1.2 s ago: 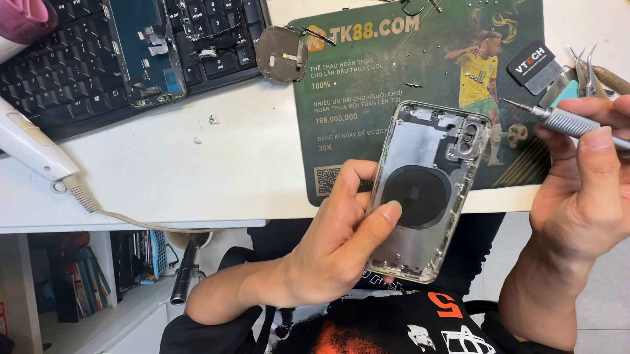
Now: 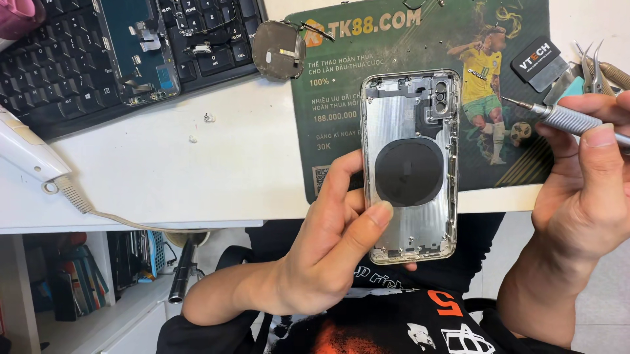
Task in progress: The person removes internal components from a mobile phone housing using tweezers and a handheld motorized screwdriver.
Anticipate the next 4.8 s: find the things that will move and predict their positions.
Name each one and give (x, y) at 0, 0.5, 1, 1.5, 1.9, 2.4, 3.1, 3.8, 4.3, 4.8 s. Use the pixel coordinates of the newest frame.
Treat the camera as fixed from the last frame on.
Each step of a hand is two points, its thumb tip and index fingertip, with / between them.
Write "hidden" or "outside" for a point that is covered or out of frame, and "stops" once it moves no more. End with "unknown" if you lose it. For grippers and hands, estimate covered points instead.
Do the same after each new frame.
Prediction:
silver phone housing: (411, 167) (252, 108) (338, 150) (355, 155) (370, 166) (371, 158) (371, 158) (371, 158) (368, 143) (365, 145)
silver precision screwdriver: (576, 122) (572, 122) (573, 124) (572, 126) (570, 124) (569, 124) (566, 123) (566, 123) (518, 117) (516, 122)
left hand: (382, 213)/(390, 158) (241, 164)/(228, 93) (335, 189)/(318, 130) (351, 189)/(315, 128) (368, 200)/(329, 146) (343, 143)/(322, 116) (332, 82)/(323, 76) (306, 93)/(303, 80) (408, 218)/(355, 127) (401, 223)/(352, 137)
right hand: (588, 133)/(608, 100) (592, 132)/(609, 96) (591, 131)/(607, 102) (588, 133)/(608, 104) (586, 132)/(607, 104) (586, 131)/(605, 101) (585, 133)/(602, 100) (584, 131)/(598, 98) (509, 123)/(506, 120) (499, 125)/(489, 122)

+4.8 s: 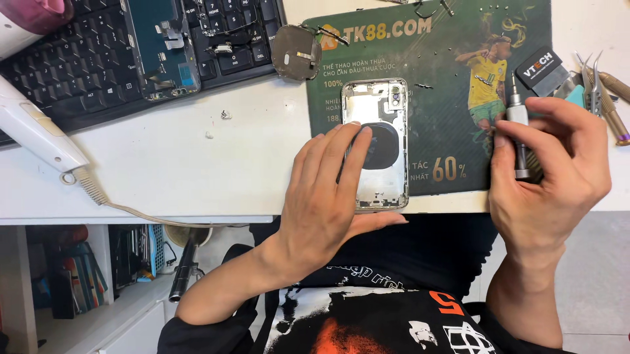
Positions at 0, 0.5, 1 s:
left hand: (409, 219)/(364, 136) (361, 200)/(339, 142) (363, 196)/(340, 144)

